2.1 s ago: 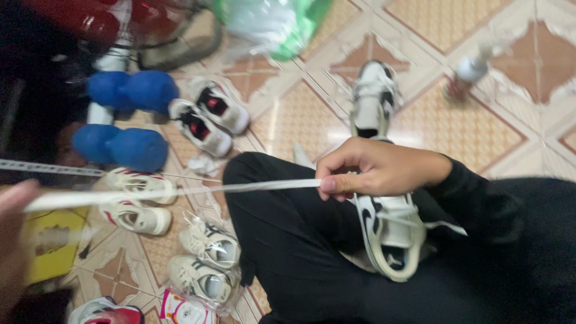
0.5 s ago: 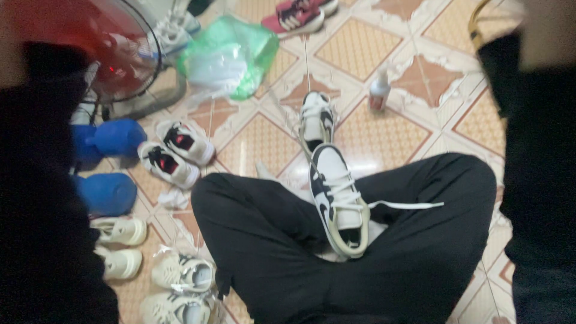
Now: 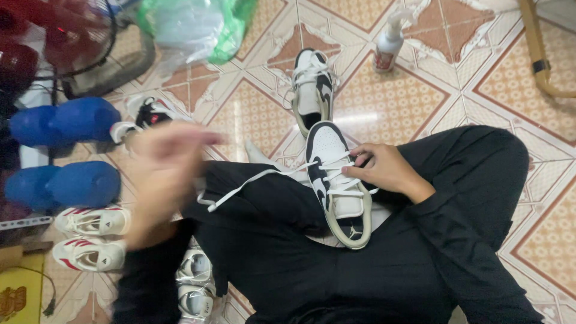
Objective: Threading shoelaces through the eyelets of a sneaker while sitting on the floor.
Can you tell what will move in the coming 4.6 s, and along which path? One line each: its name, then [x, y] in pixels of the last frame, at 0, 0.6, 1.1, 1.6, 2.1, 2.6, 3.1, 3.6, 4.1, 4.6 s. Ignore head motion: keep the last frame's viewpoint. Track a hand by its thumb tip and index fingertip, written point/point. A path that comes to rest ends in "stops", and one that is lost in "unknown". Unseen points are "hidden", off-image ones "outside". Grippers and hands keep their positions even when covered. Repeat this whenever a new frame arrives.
black and white sneaker: [337, 184] [341, 170] [338, 164] [338, 164] [338, 166] [338, 170] stops
white shoelace: [311, 167] [341, 166] [340, 163] [339, 164] [343, 166] [347, 169] [355, 168] [355, 168] [350, 168] [333, 163]
left hand: [199, 130]/[201, 130] [328, 145]/[329, 151] [328, 147]/[325, 155] [325, 145]/[323, 153] [338, 150]/[332, 158] [338, 152]/[341, 161] [340, 151]/[340, 160] [338, 152]/[339, 160] [336, 151]/[338, 159] [287, 127]/[296, 133]
right hand: [347, 172]/[352, 156] [356, 173]/[353, 155] [356, 171]/[353, 153] [352, 171]/[350, 152] [351, 170]/[344, 151] [356, 175]/[357, 158] [363, 175]/[363, 162] [362, 174]/[360, 160] [362, 173]/[360, 161] [356, 171]/[357, 160]

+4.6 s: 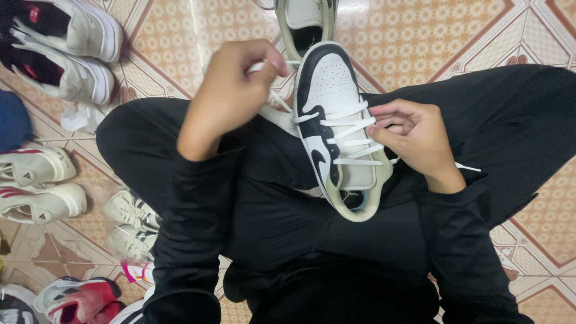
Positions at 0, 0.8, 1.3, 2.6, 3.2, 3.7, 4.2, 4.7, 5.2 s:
white shoelace: [340, 126] [340, 127] [340, 127] [345, 129] [350, 130] [358, 129] [360, 130] [354, 129] [364, 129]
left hand: [274, 69]/[289, 81] [286, 73]/[293, 88] [297, 82]/[305, 97] [323, 99]/[325, 107] [338, 100]/[341, 104] [350, 109]/[346, 122] [345, 112]/[345, 120] [341, 104]/[342, 112] [355, 112]/[346, 120]

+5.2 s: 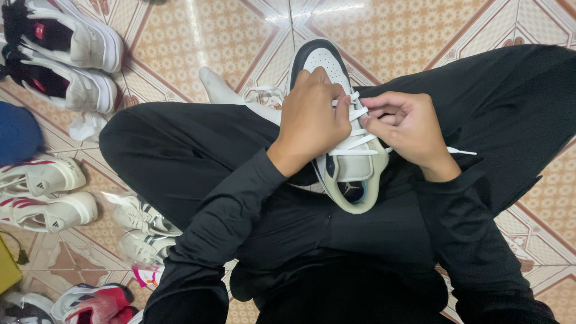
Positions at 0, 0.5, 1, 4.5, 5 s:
black and white sneaker: [339, 126] [341, 127] [336, 128] [410, 181] [411, 176]
white shoelace: [357, 119] [359, 117] [353, 121] hidden [424, 183]
left hand: [345, 102]/[338, 110] [351, 101]/[348, 110] [345, 96]/[341, 100] [405, 176]/[428, 149] [404, 171]/[409, 143]
right hand: [363, 121]/[362, 102] [366, 124]/[363, 96] [365, 96]/[359, 98] unknown

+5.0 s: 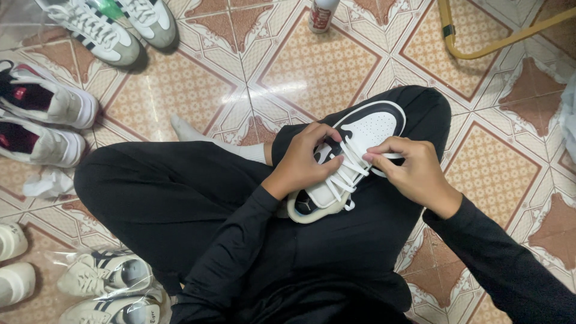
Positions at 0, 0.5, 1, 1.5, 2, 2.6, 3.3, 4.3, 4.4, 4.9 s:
black and white sneaker: [347, 162] [345, 157] [343, 154] [341, 152] [344, 152] [344, 151] [343, 151] [339, 153] [341, 154] [343, 156]
white shoelace: [356, 165] [352, 158] [344, 157] [339, 157] [341, 156] [341, 153] [339, 155] [332, 149] [333, 147] [331, 137]
left hand: [341, 161]/[340, 140] [341, 153]/[335, 143] [337, 144]/[336, 140] [329, 139]/[330, 135] [328, 137]/[331, 133] [329, 138]/[331, 133] [328, 138]/[330, 133] [286, 117]/[291, 116] [254, 99]/[257, 101] outside
right hand: [366, 158]/[366, 156] [362, 151]/[356, 132] [348, 145]/[339, 132] [341, 141]/[336, 131] [349, 142]/[341, 128] [351, 141]/[351, 133] [342, 144]/[345, 139] [348, 144]/[348, 134] [350, 146]/[348, 135] [351, 149]/[346, 141]

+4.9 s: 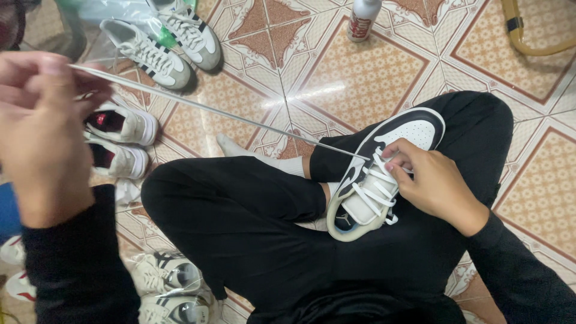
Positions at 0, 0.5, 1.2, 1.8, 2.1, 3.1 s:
white shoelace: [367, 162] [370, 162] [374, 172] [373, 166] [376, 157] hidden
left hand: [60, 55]/[67, 66] [71, 92]/[70, 81] [365, 158]/[368, 156] [356, 144]/[356, 155] [341, 140]/[339, 153] [270, 189]/[315, 142]
right hand: [391, 168]/[385, 159] [391, 170]/[385, 160] [388, 164]/[384, 153] [383, 164]/[382, 155] [376, 162]/[376, 149] unknown

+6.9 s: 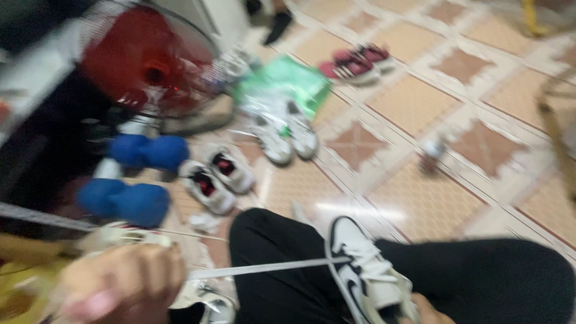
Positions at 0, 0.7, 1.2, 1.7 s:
black and white sneaker: hidden [368, 281] [380, 261] [385, 262]
white shoelace: [333, 261] hidden hidden [375, 223]

